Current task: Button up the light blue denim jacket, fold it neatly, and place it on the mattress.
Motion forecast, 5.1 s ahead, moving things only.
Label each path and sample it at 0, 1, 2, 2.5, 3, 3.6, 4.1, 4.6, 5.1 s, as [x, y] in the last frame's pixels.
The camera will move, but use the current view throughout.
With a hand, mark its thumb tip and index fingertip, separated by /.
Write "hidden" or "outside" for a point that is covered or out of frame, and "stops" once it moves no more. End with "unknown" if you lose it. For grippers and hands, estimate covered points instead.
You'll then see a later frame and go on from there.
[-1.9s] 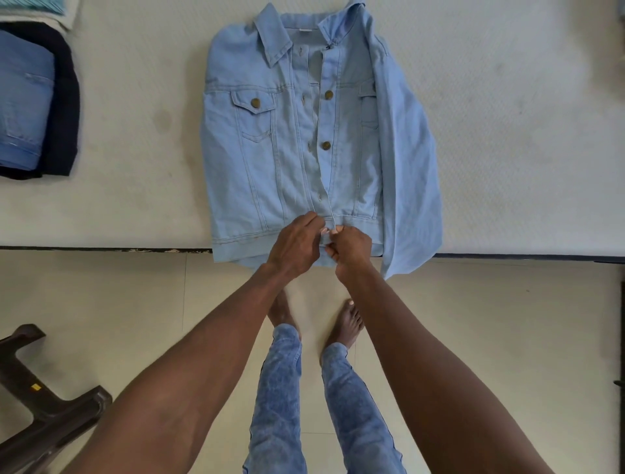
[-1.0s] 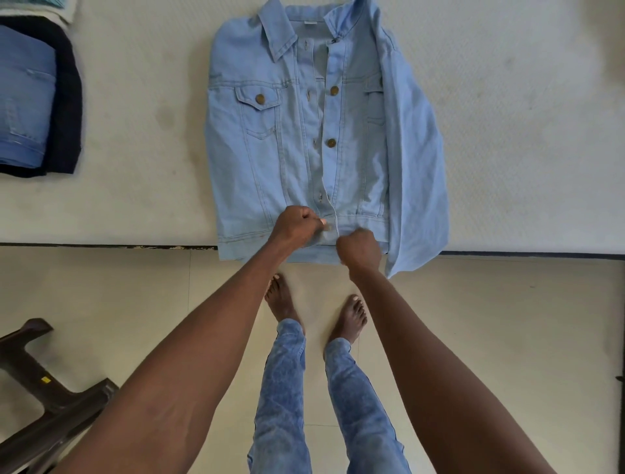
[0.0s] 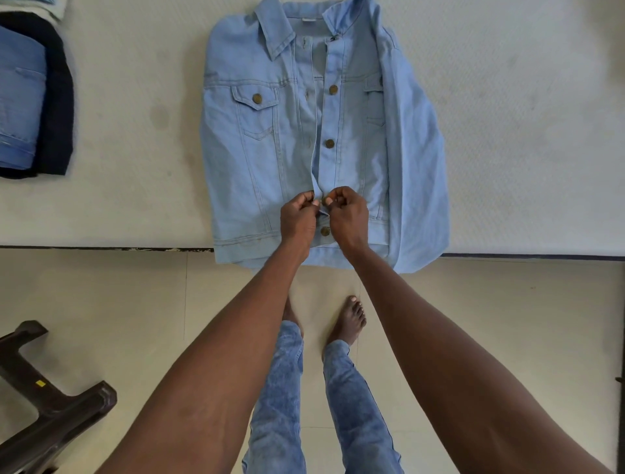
light blue denim jacket: [321, 138] [322, 140] [322, 139] [320, 130] stops
left hand: [316, 203]/[319, 193] [327, 202]/[320, 202] [312, 198]/[317, 201] [323, 145]/[315, 149] [316, 143]/[320, 144] [314, 149]/[322, 144] [321, 145]/[319, 148] [316, 145]/[318, 143] [309, 153]/[313, 146]
right hand: [337, 207]/[330, 205] [323, 192]/[327, 207] [341, 203]/[338, 202] [336, 152]/[329, 148] [331, 145]/[326, 142] [327, 149]/[323, 146] stops

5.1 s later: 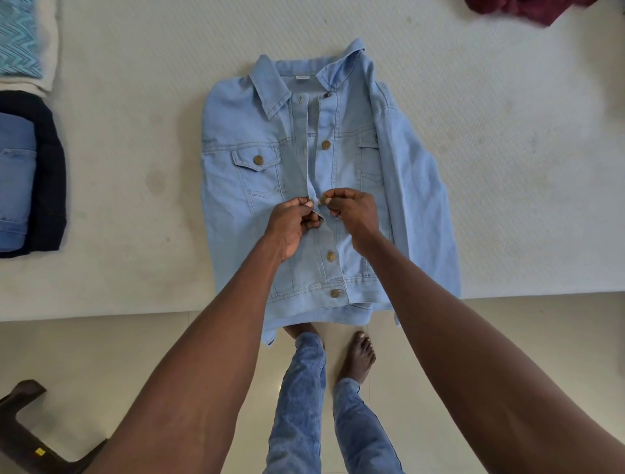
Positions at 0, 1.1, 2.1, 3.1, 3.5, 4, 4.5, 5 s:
left hand: [311, 209]/[315, 204] [324, 201]/[323, 204] [320, 150]/[314, 161] [322, 150]/[317, 150] [319, 149]/[320, 150] [313, 151]/[318, 152] [308, 125]/[305, 131] [317, 87]/[299, 92]
right hand: [329, 205]/[324, 201] [335, 200]/[331, 203] [328, 154]/[326, 153] [328, 152]/[322, 153] [327, 151]/[324, 149] [340, 158]/[331, 157] [345, 134]/[332, 125] [325, 91]/[325, 108]

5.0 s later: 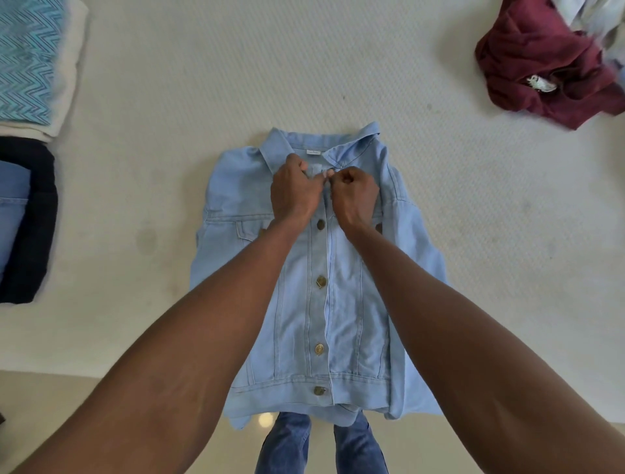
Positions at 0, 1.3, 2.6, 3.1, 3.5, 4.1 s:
left hand: [326, 168]/[307, 170] [323, 183]/[319, 180] [334, 181]/[337, 181] [305, 139]/[306, 127] [276, 130]/[278, 132] [278, 144]/[268, 138]
right hand: [334, 172]/[332, 188] [330, 177]/[328, 183] [385, 157]/[386, 153] [389, 132]/[390, 137] [391, 133]/[376, 130] [444, 163]/[439, 160]

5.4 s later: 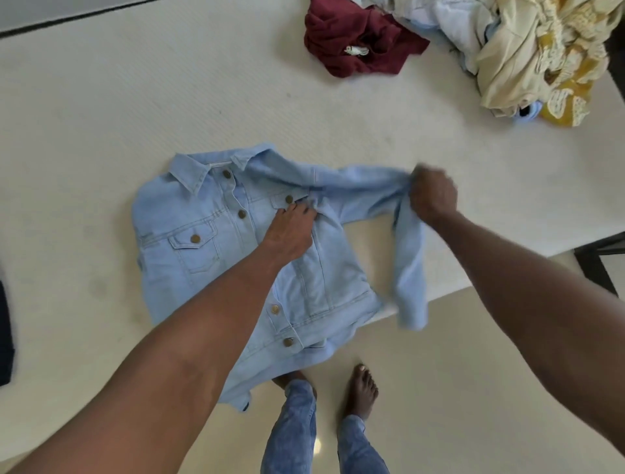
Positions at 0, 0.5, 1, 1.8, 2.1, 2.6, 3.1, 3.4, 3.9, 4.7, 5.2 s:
light blue denim jacket: [254, 249] [260, 242] [284, 275] [281, 275] [271, 291] hidden hidden hidden hidden hidden [157, 168]
left hand: [304, 226]/[312, 208] [328, 225]/[337, 224] [315, 225]/[327, 218] [335, 214]/[343, 218] [294, 184]/[289, 179] unknown
right hand: [421, 186]/[420, 177] [352, 291]/[360, 289] [332, 342]/[339, 347] [379, 289]/[370, 291] [378, 287]/[375, 288] unknown

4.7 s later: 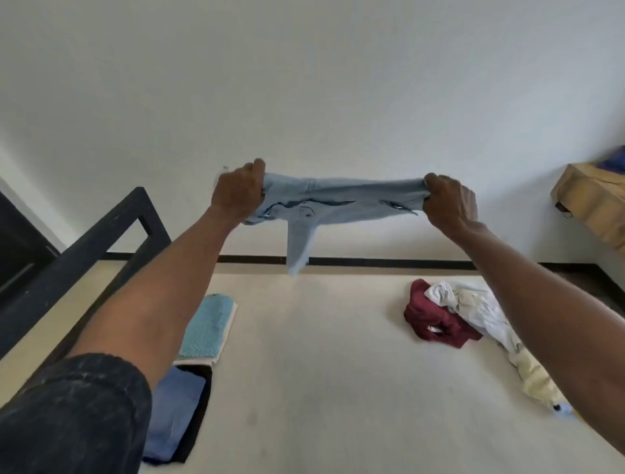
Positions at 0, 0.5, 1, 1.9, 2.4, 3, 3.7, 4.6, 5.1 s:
light blue denim jacket: [332, 200] [332, 385] [338, 425] [332, 430] [337, 437] [339, 435] [344, 428] [340, 417] [349, 427]
left hand: [249, 186]/[250, 174] [278, 442]/[286, 432] outside outside outside [292, 457]/[290, 464] [308, 374]/[301, 361] [326, 450]/[315, 430] outside
right hand: [440, 197]/[431, 189] [420, 431]/[413, 425] outside outside outside [389, 468]/[391, 462] [396, 370]/[405, 360] [392, 427]/[407, 413] outside

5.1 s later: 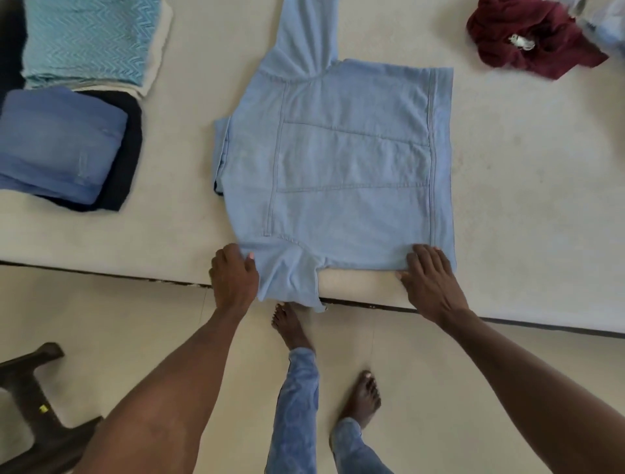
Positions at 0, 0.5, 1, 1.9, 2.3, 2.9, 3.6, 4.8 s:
light blue denim jacket: [340, 164] [334, 174] [332, 173] [330, 130] [328, 125] [333, 171] [329, 165] [320, 133]
left hand: [248, 259]/[239, 255] [248, 276]/[238, 252] [230, 255]/[239, 245] [258, 130]/[262, 130] [256, 143]/[247, 149] [245, 280]/[248, 285] [240, 221]/[246, 214] [254, 167]/[249, 151]
right hand: [408, 273]/[413, 259] [430, 279]/[420, 266] [443, 275]/[431, 259] [429, 152]/[425, 145] [438, 174]/[428, 167] [442, 275]/[430, 270] [430, 241]/[430, 239] [287, 157]/[279, 161]

